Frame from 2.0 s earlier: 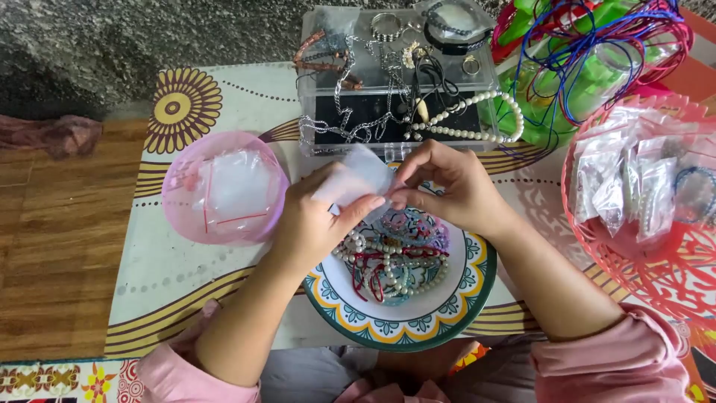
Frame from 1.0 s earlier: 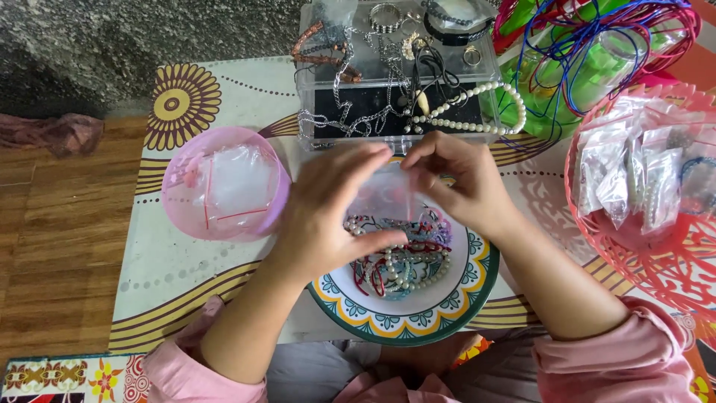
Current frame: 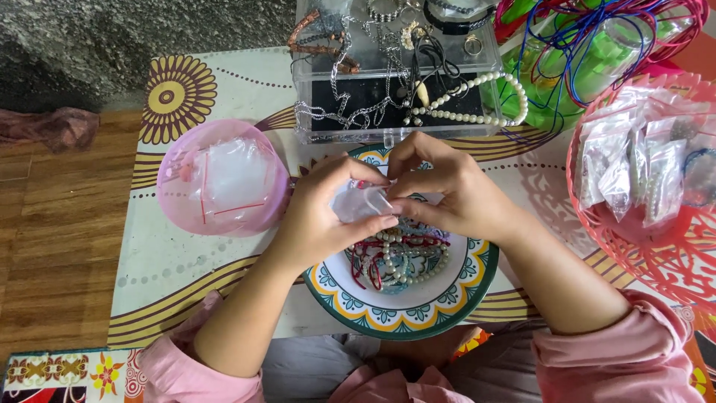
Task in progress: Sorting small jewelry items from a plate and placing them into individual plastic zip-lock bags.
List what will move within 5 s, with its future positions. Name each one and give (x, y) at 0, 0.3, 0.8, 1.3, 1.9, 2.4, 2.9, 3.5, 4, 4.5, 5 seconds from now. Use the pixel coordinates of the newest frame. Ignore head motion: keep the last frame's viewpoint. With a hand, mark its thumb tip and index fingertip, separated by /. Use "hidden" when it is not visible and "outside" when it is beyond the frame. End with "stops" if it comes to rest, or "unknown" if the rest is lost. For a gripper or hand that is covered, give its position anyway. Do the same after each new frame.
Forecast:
clear zip-lock bag with red seal: (362, 201) (342, 180) (358, 196) (363, 205) (367, 205) (371, 209) (368, 206) (369, 209) (378, 206) (372, 198) (362, 189)
light blue bead bracelet: hidden (400, 220) (407, 175) (413, 183) (403, 200) (403, 195) (389, 199) (378, 207) (380, 208) (374, 203) (362, 198)
left hand: (392, 221)/(376, 186) (364, 201)/(354, 159) (386, 220)/(375, 169) (400, 236)/(386, 177) (393, 236)/(389, 181) (398, 241)/(394, 186) (395, 236)/(387, 184) (399, 234)/(388, 181) (383, 205)/(378, 195) (371, 187)/(373, 188) (369, 186)/(370, 173)
right hand: (395, 210)/(391, 201) (437, 242)/(418, 216) (436, 160)/(429, 145) (454, 153)/(443, 146) (433, 170)/(411, 177) (430, 186)/(420, 183) (410, 191)/(401, 189) (414, 199)/(390, 209) (407, 192)/(403, 186) (398, 198)/(390, 190) (396, 186)/(390, 183)

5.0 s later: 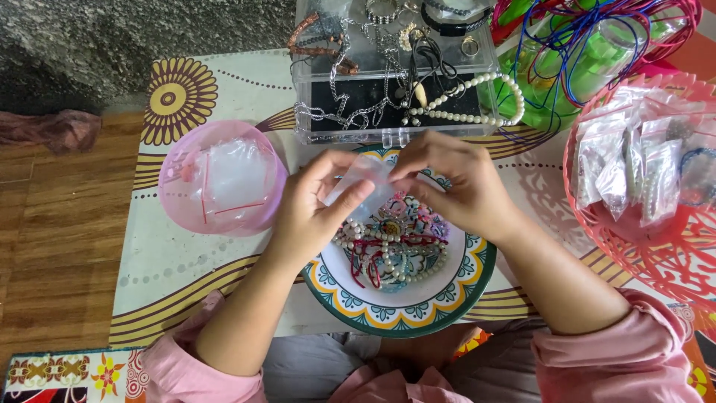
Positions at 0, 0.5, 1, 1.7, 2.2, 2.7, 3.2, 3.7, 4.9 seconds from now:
clear zip-lock bag with red seal: (362, 186) (343, 170) (357, 174) (374, 184) (383, 196) (373, 210) (373, 205) (372, 200) (387, 185)
light blue bead bracelet: (362, 195) (342, 186) (353, 189) (369, 202) (375, 212) (365, 223) (368, 216) (369, 208) (383, 190)
small light blue bead ring: hidden hidden hidden (427, 152) (414, 161) (393, 180) (380, 201) (375, 205) (394, 186)
left hand: (369, 183)/(370, 170) (329, 154)/(340, 166) (370, 179)/(359, 156) (357, 179)/(371, 171) (368, 193)/(376, 181) (362, 183)/(375, 178) (364, 183)/(368, 183) (365, 180)/(371, 181) (372, 200)/(381, 173)
right hand: (396, 182)/(390, 180) (408, 167)/(390, 163) (396, 189)/(390, 191) (436, 143)/(439, 132) (424, 158)/(417, 146) (410, 192)/(403, 178) (402, 185)/(390, 179) (399, 196)/(378, 191) (416, 175)/(419, 163)

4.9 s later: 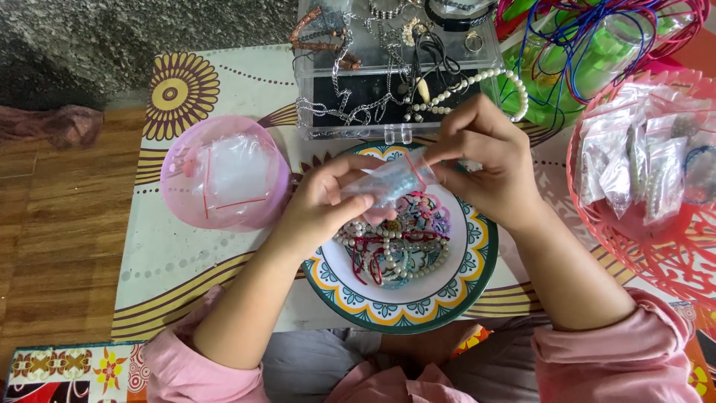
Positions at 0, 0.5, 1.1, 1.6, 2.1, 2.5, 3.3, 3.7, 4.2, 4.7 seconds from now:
clear zip-lock bag with red seal: (390, 181) (385, 184) (393, 203) (391, 206) (390, 206) (386, 208) (389, 211) (391, 219) (380, 223) (379, 201)
light blue bead bracelet: (386, 186) (383, 190) (383, 214) (384, 215) (381, 214) (380, 216) (380, 222) (387, 231) (374, 231) (381, 207)
small light blue bead ring: (397, 182) (398, 186) (409, 198) (401, 210) (397, 209) (395, 211) (389, 200) (396, 200) (378, 230) (381, 222)
left hand: (375, 196)/(384, 170) (382, 191)/(388, 189) (380, 197)/(408, 199) (382, 199)/(400, 195) (390, 217)/(395, 181) (389, 209)/(386, 186) (391, 215)/(389, 182) (382, 199)/(399, 184) (382, 196)/(393, 173) (379, 205)/(380, 164)
right hand: (420, 171)/(423, 159) (447, 162)/(411, 166) (425, 180)/(417, 168) (420, 191)/(402, 180) (416, 212)/(408, 198) (417, 212)/(414, 203) (417, 198)/(413, 190) (415, 199)/(410, 193) (424, 207)/(394, 229) (433, 156)/(404, 174)

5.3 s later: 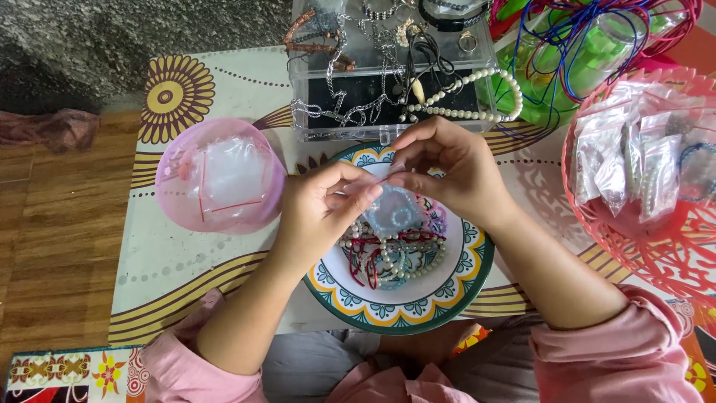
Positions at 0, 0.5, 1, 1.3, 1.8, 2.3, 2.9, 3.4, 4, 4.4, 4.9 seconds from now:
clear zip-lock bag with red seal: (387, 201) (386, 210) (444, 218) (662, 217) (631, 188) (610, 189) stops
light blue bead bracelet: (388, 209) (386, 216) (534, 220) (658, 223) (628, 197) (610, 192) stops
clear zip-lock bag with red seal: hidden hidden hidden hidden hidden hidden (229, 180) (234, 182) (359, 211) (355, 191) (354, 191)
left hand: (374, 192)/(375, 184) (378, 193)/(380, 192) (471, 237)/(442, 238) (667, 261)/(663, 252) (575, 240)/(583, 222) (220, 212)/(215, 184) (232, 209)/(213, 157) (248, 215)/(193, 143) (365, 210)/(356, 200) (352, 179)/(361, 155) (385, 214)/(365, 146)
right hand: (390, 184)/(394, 144) (392, 190)/(394, 162) (497, 218)/(506, 212) outside (703, 198)/outside (419, 281)/(402, 253) (241, 221)/(226, 216) (272, 278)/(262, 231) (396, 200)/(391, 174) (390, 189)/(382, 170) (379, 196)/(379, 177)

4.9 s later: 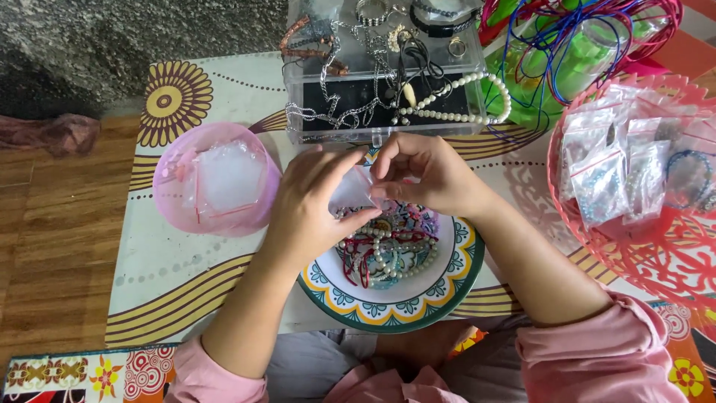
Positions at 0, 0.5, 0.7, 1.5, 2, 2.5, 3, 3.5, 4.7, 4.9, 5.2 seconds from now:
clear zip-lock bag with red seal: (354, 190) (354, 194) (350, 192) (345, 186) (333, 184) (345, 185) (334, 189) (340, 185) (326, 201) stops
pearl bracelet with red cord: (403, 242) (403, 242) (403, 242) (403, 242) (402, 233) (389, 196) (375, 181) (373, 179) (373, 194) stops
left hand: (384, 213)/(364, 146) (384, 211)/(364, 150) (381, 207)/(361, 145) (371, 202)/(353, 149) (351, 203)/(321, 128) (342, 187)/(331, 138) (343, 182)/(327, 130) (354, 184)/(338, 126) (354, 187)/(356, 188) (352, 188)/(354, 191) (356, 192)/(359, 196)
right hand: (378, 195)/(378, 177) (378, 186)/(371, 178) (377, 178)/(365, 172) (386, 185)/(372, 169) (406, 231)/(399, 225) (407, 195)/(399, 193) (403, 172)/(383, 167) (400, 187)/(375, 159) (383, 167)/(373, 179) (387, 161)/(375, 175) (393, 157)/(383, 173)

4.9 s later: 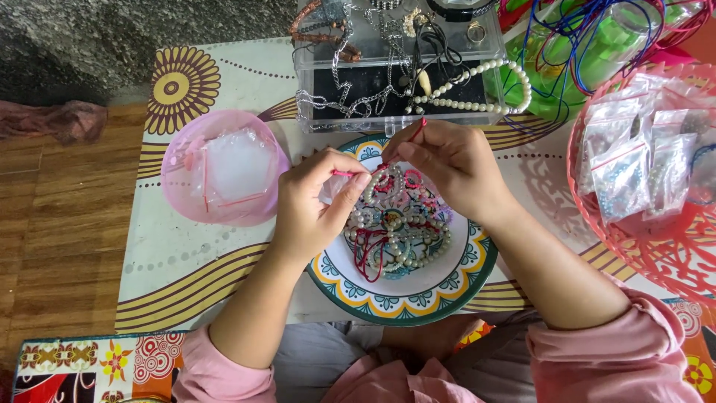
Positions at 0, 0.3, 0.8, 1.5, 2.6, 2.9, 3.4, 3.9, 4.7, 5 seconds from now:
clear zip-lock bag with red seal: (338, 188) (339, 191) (337, 186) (356, 186) (365, 204) (364, 193) (359, 189) (363, 185) (361, 185) (367, 189)
pearl bracelet with red cord: (384, 181) (386, 182) (384, 199) (405, 155) (401, 182) (397, 171) (392, 174) (384, 163) (382, 178) (378, 182)
left hand: (364, 175)/(367, 178) (369, 179)/(371, 183) (365, 177)/(368, 181) (399, 218)/(380, 145) (403, 224)/(385, 156) (397, 216)/(371, 140) (387, 203)/(363, 128) (391, 195)/(363, 117) (389, 192)/(358, 113) (395, 198)/(367, 118)
right hand: (401, 146)/(388, 162) (407, 143)/(396, 160) (386, 189)/(374, 178) (427, 117)/(418, 113) (376, 194)/(377, 179) (395, 189)/(375, 148) (388, 191)/(388, 169) (394, 163)/(387, 153) (394, 184)/(368, 170) (387, 183)/(381, 164)

